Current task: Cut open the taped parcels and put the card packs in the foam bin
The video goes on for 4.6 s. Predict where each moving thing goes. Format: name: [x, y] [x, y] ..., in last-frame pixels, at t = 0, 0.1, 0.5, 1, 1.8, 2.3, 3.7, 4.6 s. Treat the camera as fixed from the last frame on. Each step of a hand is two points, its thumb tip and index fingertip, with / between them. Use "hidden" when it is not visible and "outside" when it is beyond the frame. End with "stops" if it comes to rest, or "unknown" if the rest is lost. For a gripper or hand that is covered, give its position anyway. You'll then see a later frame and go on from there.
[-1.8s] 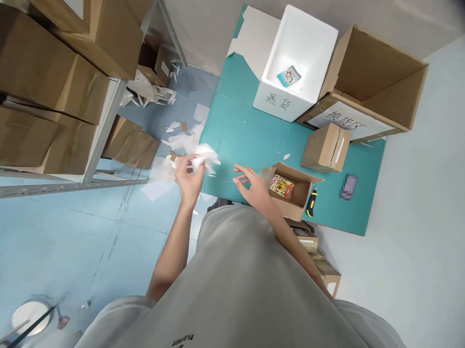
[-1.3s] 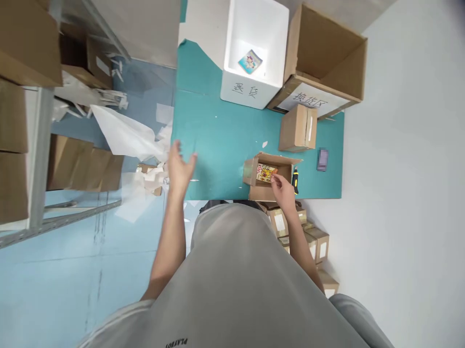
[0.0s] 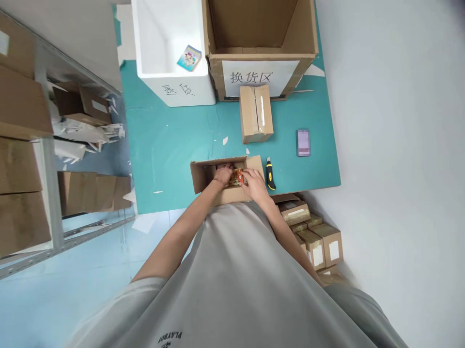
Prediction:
yellow and blue card pack: [237, 177] [237, 177] [219, 152] [217, 151] [223, 163] [219, 157] [220, 171] [219, 164]
left hand: [229, 174]/[233, 170] [228, 174]/[232, 172] [211, 158]/[198, 142] [212, 168]/[213, 163] [210, 172]/[215, 166] [226, 182]/[225, 174] [207, 177]/[211, 171] [202, 171]/[200, 162]
right hand: [243, 182]/[238, 174] [243, 181]/[239, 172] [238, 162]/[235, 161] [240, 167]/[239, 157] [241, 165]/[239, 160] [219, 178]/[220, 166] [230, 172]/[226, 166] [233, 170]/[225, 165]

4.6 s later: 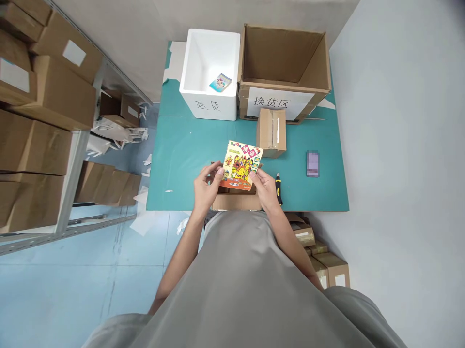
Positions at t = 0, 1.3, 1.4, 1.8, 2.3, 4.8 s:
small cardboard box with white label: [237, 195] [237, 195] [237, 195] [237, 195] [237, 195] [216, 167]
yellow and blue card pack: [240, 165] [223, 172] [222, 171] [237, 176] [240, 177] [212, 75]
left hand: [223, 171]/[221, 164] [230, 179]/[232, 184] [227, 176]/[231, 179] [223, 175]/[221, 175] [224, 185]/[226, 181] [174, 171]/[189, 173]
right hand: [251, 173]/[243, 170] [216, 193]/[212, 194] [221, 189]/[218, 188] [245, 177]/[244, 175] [254, 179]/[250, 176] [254, 159]/[242, 164]

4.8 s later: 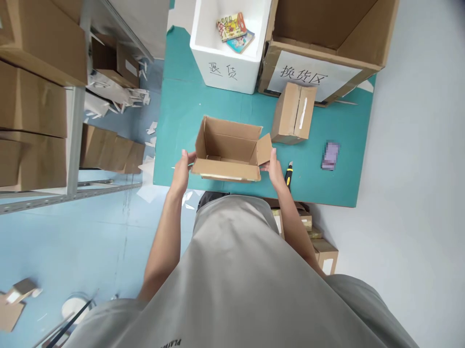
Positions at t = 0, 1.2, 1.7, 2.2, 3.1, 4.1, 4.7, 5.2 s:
small cardboard box with white label: [230, 151] [218, 127] [229, 128] [227, 131] [234, 146] [253, 250] outside outside
left hand: [185, 151]/[200, 153] [201, 146]/[202, 145] [211, 155]/[205, 141] [205, 150]/[200, 133] [216, 155]/[212, 154] [237, 230]/[241, 221] [187, 326]/[192, 320] outside
right hand: [273, 146]/[257, 150] [233, 151]/[227, 156] [239, 154]/[234, 157] [240, 154]/[235, 161] unknown

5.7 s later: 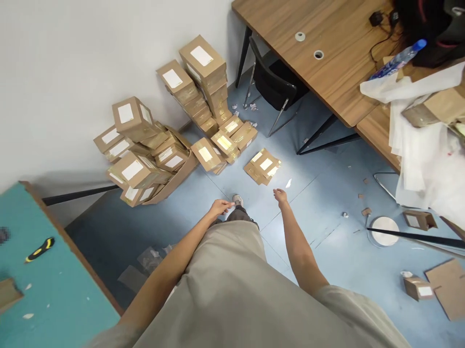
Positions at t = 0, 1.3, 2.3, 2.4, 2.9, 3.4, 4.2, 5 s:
taped cardboard parcel: [9, 294] [9, 294] outside [5, 302] [84, 307] [92, 290] [91, 289] [99, 281]
left hand: [238, 205]/[232, 208] outside/[35, 324] outside outside outside outside outside/[54, 344] [64, 335]/[72, 337]

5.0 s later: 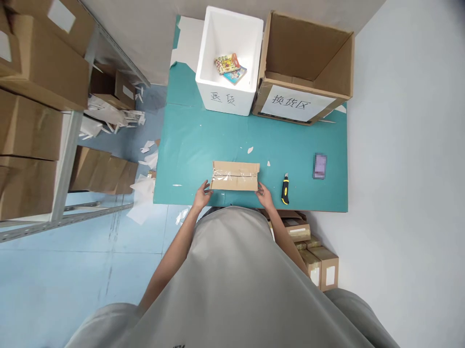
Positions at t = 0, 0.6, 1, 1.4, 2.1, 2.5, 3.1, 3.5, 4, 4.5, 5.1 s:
taped cardboard parcel: [235, 176] [233, 170] [231, 172] [229, 175] [246, 175] [229, 175] [200, 180] [218, 176] [233, 170] [235, 175] [238, 159]
left hand: [212, 191]/[208, 180] [212, 178]/[213, 176] [213, 190]/[214, 185] [210, 177]/[209, 173] [257, 195]/[258, 179] [216, 184]/[214, 175] [180, 185]/[182, 182] [198, 181]/[197, 177] [213, 188]/[211, 185] [213, 185]/[213, 182] [218, 154]/[216, 155]
right hand: [255, 190]/[256, 182] [258, 178]/[254, 176] [252, 189]/[251, 185] [254, 177]/[253, 175] [274, 177]/[271, 178] [254, 179]/[253, 178] [188, 200]/[183, 185] [241, 178]/[239, 176] [254, 189]/[253, 187] [258, 184]/[257, 186] [261, 156]/[261, 160]

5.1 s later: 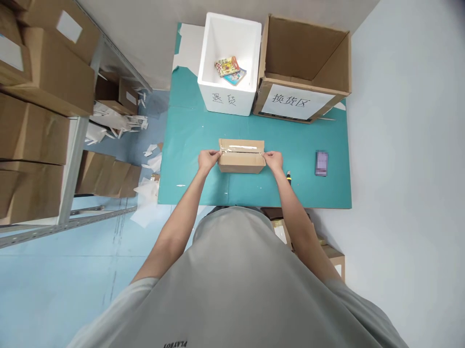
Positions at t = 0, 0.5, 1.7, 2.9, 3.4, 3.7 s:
taped cardboard parcel: [241, 156] [240, 159] [240, 166] [235, 173] [236, 173] [238, 175]
yellow and black utility knife: [288, 178] [288, 178] [257, 172] [184, 176] [206, 178] [265, 178]
left hand: [220, 154]/[219, 154] [219, 153]/[218, 156] [220, 169]/[222, 163] [220, 178]/[221, 170] stops
right hand: [263, 154]/[263, 158] [262, 153]/[262, 157] [268, 168]/[264, 168] [226, 176]/[229, 172] [232, 175]/[236, 175] [271, 177]/[273, 177]

